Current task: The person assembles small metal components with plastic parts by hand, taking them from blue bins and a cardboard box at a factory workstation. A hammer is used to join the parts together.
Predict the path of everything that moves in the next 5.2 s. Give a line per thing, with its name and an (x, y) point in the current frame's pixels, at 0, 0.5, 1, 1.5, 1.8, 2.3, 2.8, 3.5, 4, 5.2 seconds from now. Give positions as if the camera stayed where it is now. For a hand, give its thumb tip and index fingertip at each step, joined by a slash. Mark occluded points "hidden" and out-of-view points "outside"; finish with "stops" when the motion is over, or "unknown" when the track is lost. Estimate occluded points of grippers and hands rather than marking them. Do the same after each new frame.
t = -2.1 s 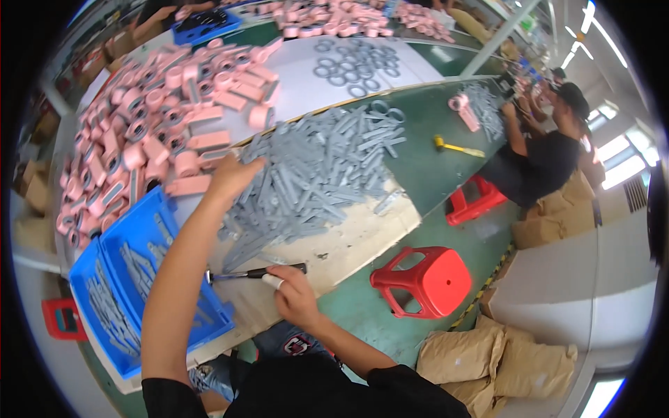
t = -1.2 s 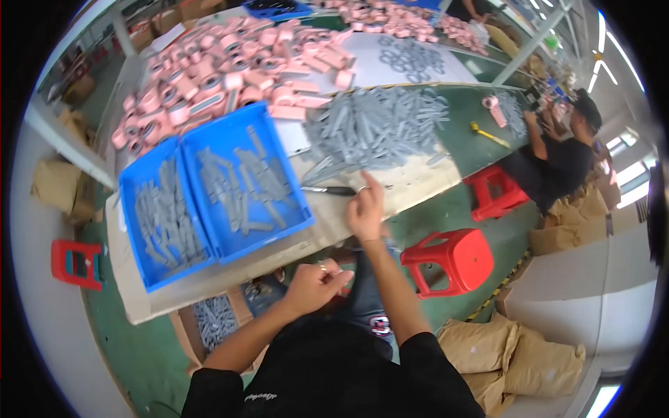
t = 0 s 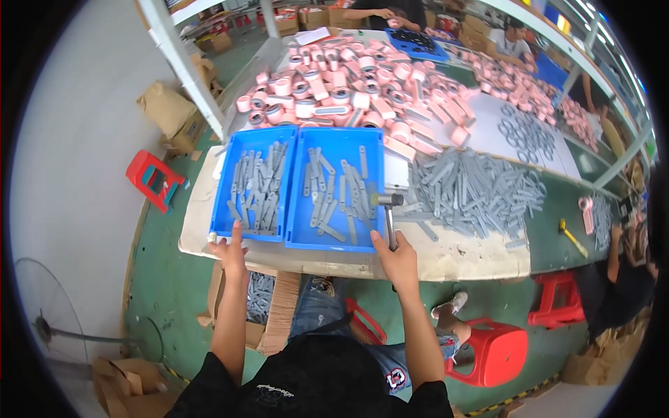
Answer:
small hammer with black grip: (391, 232) (389, 235) (441, 248) (450, 259) (460, 263) (482, 268) (508, 281) (510, 305) (512, 302) (531, 352)
blue bin with fewer grey strips: (337, 188) (332, 188) (359, 194) (364, 218) (378, 217) (414, 206) (445, 204) (460, 215) (464, 215) (517, 263)
blue bin full of grey strips: (256, 185) (247, 187) (200, 211) (217, 218) (232, 224) (257, 226) (276, 224) (298, 207) (307, 210) (308, 207)
left hand: (237, 225)/(218, 233) (233, 226)/(223, 222) (185, 261)/(182, 248) (187, 267)/(184, 253) (195, 267)/(195, 251) (209, 267)/(207, 249) (236, 256)/(222, 231) (245, 232)/(241, 211) (246, 233)/(243, 214) (263, 232)/(250, 208)
right hand: (379, 235)/(387, 251) (370, 240)/(371, 244) (414, 254)/(415, 255) (424, 267)/(426, 269) (435, 268)/(434, 271) (456, 266)/(455, 266) (487, 272)/(489, 271) (491, 294)/(493, 292) (491, 292)/(492, 287) (523, 336)/(524, 335)

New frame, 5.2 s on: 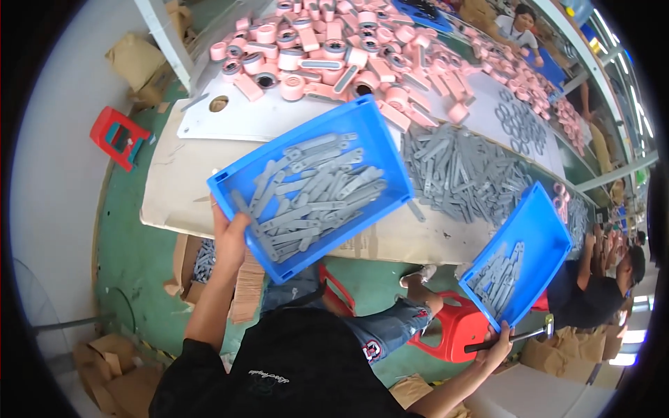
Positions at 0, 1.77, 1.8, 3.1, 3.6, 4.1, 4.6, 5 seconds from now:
small hammer with black grip: (514, 339) (468, 367) (467, 370) (414, 238) (372, 219) (310, 190) (301, 195) (320, 184)
blue bin with fewer grey strips: (514, 259) (432, 315) (432, 318) (378, 183) (364, 172) (330, 152) (314, 150) (314, 154)
blue bin full of grey strips: (310, 188) (251, 230) (255, 231) (210, 255) (216, 248) (220, 251) (215, 255) (211, 246)
left hand: (245, 214)/(225, 182) (193, 268)/(180, 240) (196, 268)/(183, 239) (202, 307)/(188, 295) (211, 304)/(193, 294) (215, 303)/(196, 292) (212, 305)/(199, 293) (202, 301)/(197, 287)
right hand: (508, 323)/(508, 321) (454, 364)/(454, 358) (453, 367)/(453, 362) (399, 236)/(394, 238) (358, 215)/(349, 214) (300, 179)/(292, 194) (291, 181)/(283, 197) (310, 183)/(302, 196)

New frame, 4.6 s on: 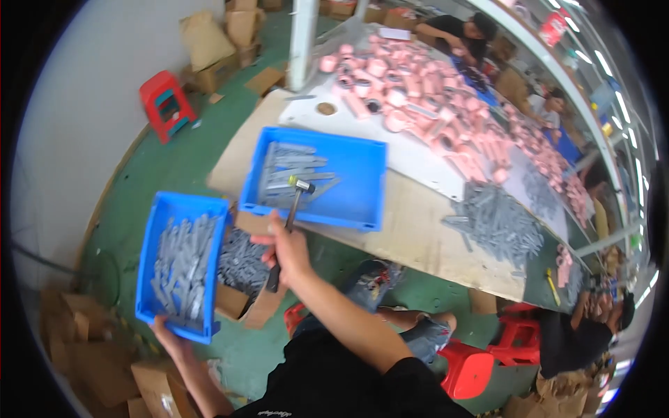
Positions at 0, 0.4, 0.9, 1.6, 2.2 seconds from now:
small hammer with black grip: (287, 228) (313, 220) (404, 213) (280, 253) (287, 271)
blue bin with fewer grey strips: (316, 178) (314, 182) (345, 182) (262, 242) (268, 250)
blue bin full of grey strips: (184, 265) (182, 254) (179, 254) (162, 311) (172, 316)
left hand: (164, 316)/(156, 299) (156, 307)/(156, 292) (158, 309)/(158, 290) (180, 353)/(177, 345) (178, 352)/(178, 347)
right hand: (278, 207)/(268, 225) (300, 216)/(288, 230) (380, 219)/(377, 241) (275, 257)/(277, 263) (277, 274)/(281, 277)

